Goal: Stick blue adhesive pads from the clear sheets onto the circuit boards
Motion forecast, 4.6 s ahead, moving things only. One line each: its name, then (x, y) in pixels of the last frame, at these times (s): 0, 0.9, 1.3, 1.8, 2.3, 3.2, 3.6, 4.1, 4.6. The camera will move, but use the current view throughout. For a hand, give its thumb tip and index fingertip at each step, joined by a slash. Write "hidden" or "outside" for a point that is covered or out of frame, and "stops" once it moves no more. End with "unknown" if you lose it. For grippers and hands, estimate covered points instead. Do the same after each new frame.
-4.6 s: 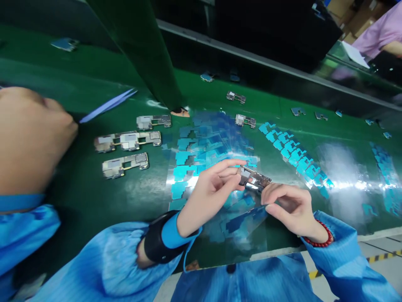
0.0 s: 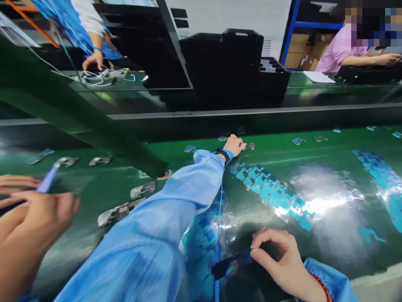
circuit board with silver shields: hidden (207, 215) (196, 229) (197, 228) (196, 230) (197, 230) stops
blue adhesive pad: (231, 263) (239, 222) (212, 225) (206, 227) (196, 231) (196, 230) stops
right hand: (248, 253)/(248, 258) (258, 218)/(260, 219) (237, 221)/(239, 221) (233, 223)/(234, 223) (226, 224)/(229, 225) (226, 224)/(228, 226) (227, 224)/(228, 226) (229, 225)/(230, 226) (230, 227)/(228, 227)

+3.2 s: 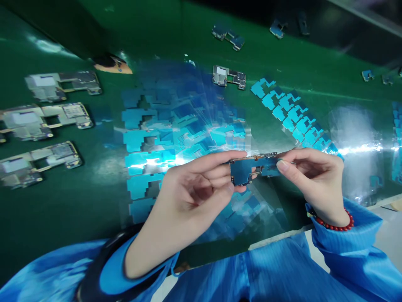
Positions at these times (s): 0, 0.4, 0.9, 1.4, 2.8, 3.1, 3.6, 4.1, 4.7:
circuit board with silver shields: (254, 169) (254, 168) (254, 167) (255, 167) (254, 81) (235, 23) stops
blue adhesive pad: (252, 169) (253, 168) (254, 167) (254, 167) (253, 81) (235, 23) stops
left hand: (247, 181)/(251, 156) (244, 180)/(250, 155) (250, 180)/(249, 157) (248, 175)/(250, 157) (226, 150)/(227, 139) (205, 145)/(215, 147) (181, 123)/(181, 144) (246, 171)/(249, 173) (239, 162)/(239, 159)
right hand: (273, 163)/(279, 165) (274, 162)/(279, 165) (275, 164)/(278, 165) (274, 166)/(278, 166) (263, 78)/(264, 101) (244, 80)/(241, 73) (242, 186)/(234, 176) (250, 224)/(238, 188) (356, 119)/(328, 138)

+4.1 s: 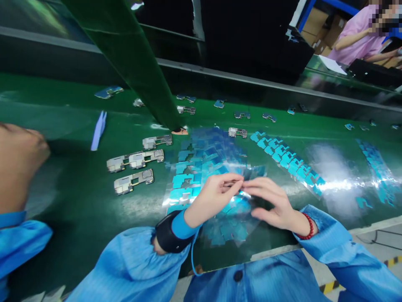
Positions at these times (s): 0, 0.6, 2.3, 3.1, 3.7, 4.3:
circuit board with silver shields: (186, 110) (186, 110) (186, 110) (186, 110) (219, 112) (226, 112)
clear sheet of blue pads: (288, 161) (288, 161) hidden (260, 160) stops
left hand: (245, 183)/(248, 186) (241, 178)/(241, 178) (248, 176)/(246, 176) (224, 165)/(223, 175) (210, 160)/(211, 150) (210, 161)/(211, 152)
right hand: (248, 217)/(240, 192) (306, 150)/(295, 161) unknown

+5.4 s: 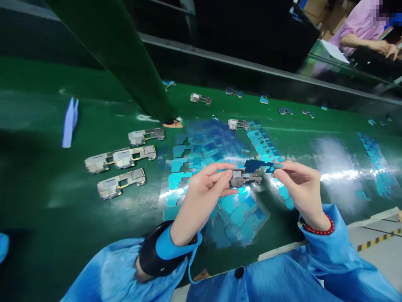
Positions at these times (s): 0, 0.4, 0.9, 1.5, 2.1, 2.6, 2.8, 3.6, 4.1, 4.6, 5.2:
circuit board with silver shields: (245, 178) (244, 170) (241, 167) (244, 170) (243, 170) (243, 171) (244, 171) (245, 170) stops
blue adhesive pad: (259, 166) (256, 171) (256, 175) (248, 175) (249, 176) (249, 176) (248, 176) (248, 175) stops
left hand: (237, 169)/(235, 168) (242, 175)/(240, 167) (244, 178)/(241, 165) (245, 187)/(243, 166) (244, 186)/(243, 166) (245, 187)/(242, 167) (245, 187)/(242, 167) (243, 186)/(242, 167) (242, 185)/(243, 168) (241, 182)/(238, 172) (241, 181)/(237, 172)
right hand: (273, 174)/(276, 172) (270, 176)/(272, 175) (269, 173)/(269, 173) (262, 172)/(262, 174) (263, 172)/(263, 173) (262, 170)/(262, 173) (262, 171)/(263, 173) (261, 172)/(261, 171) (260, 172)/(261, 174) (258, 175)/(258, 172) (271, 160)/(271, 154)

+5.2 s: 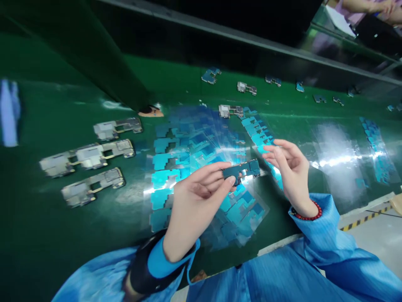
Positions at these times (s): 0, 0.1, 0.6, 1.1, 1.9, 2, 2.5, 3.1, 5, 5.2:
circuit board with silver shields: (242, 172) (240, 172) (281, 94) (294, 98) (315, 104) stops
circuit board with silver shields: (247, 88) (247, 88) (247, 88) (259, 84) (190, 148) (191, 151) (196, 183) (202, 219) (214, 224) (233, 186)
blue adhesive pad: (241, 172) (239, 172) (280, 94) (293, 98) (315, 104) stops
blue adhesive pad: hidden hidden hidden hidden hidden hidden hidden hidden (282, 157) (271, 168)
clear sheet of blue pads: (239, 206) (239, 206) (239, 206) (239, 206) (239, 206) (233, 198) (241, 177) (246, 172) (238, 172) (238, 172)
left hand: (237, 178)/(232, 168) (240, 176)/(232, 167) (222, 165)/(226, 162) (219, 167)/(226, 165) (196, 148)/(196, 148) (189, 151)/(190, 150) (244, 184)/(242, 194) (236, 175)/(218, 203) (236, 176)/(239, 171) (239, 174)/(235, 169)
right hand: (270, 152)/(270, 144) (257, 165)/(257, 160) (284, 93)/(283, 95) (251, 91)/(258, 93) (242, 203)/(232, 172) (243, 204)/(235, 183) (260, 182)/(253, 170) (267, 179)/(258, 181) (294, 167)/(299, 159) (286, 171)/(290, 169)

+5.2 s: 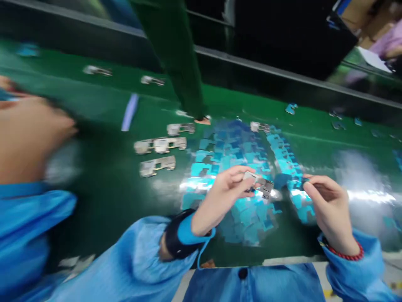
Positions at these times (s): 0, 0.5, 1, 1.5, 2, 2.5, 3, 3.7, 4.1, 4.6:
circuit board with silver shields: (258, 184) (259, 182) (269, 185) (268, 186) (267, 186) (267, 187) (267, 187) (263, 187) (260, 184) (268, 180)
blue adhesive pad: (289, 181) (279, 185) (269, 186) (268, 187) (267, 187) (267, 187) (266, 187) (263, 187) (260, 183) (268, 179)
left hand: (261, 179)/(258, 174) (257, 182)/(256, 174) (260, 192)/(266, 175) (263, 194)/(267, 175) (261, 196)/(267, 174) (264, 193)/(264, 176) (263, 192)/(264, 177) (261, 187)/(257, 184) (261, 183)/(254, 181) (260, 182)/(254, 172)
right hand: (303, 187)/(307, 186) (293, 187)/(296, 186) (283, 189)/(288, 186) (282, 190)/(286, 187) (281, 189)/(286, 187) (280, 188)/(285, 188) (279, 190)/(284, 188) (276, 192)/(279, 192) (283, 183)/(286, 176) (278, 177)/(281, 184)

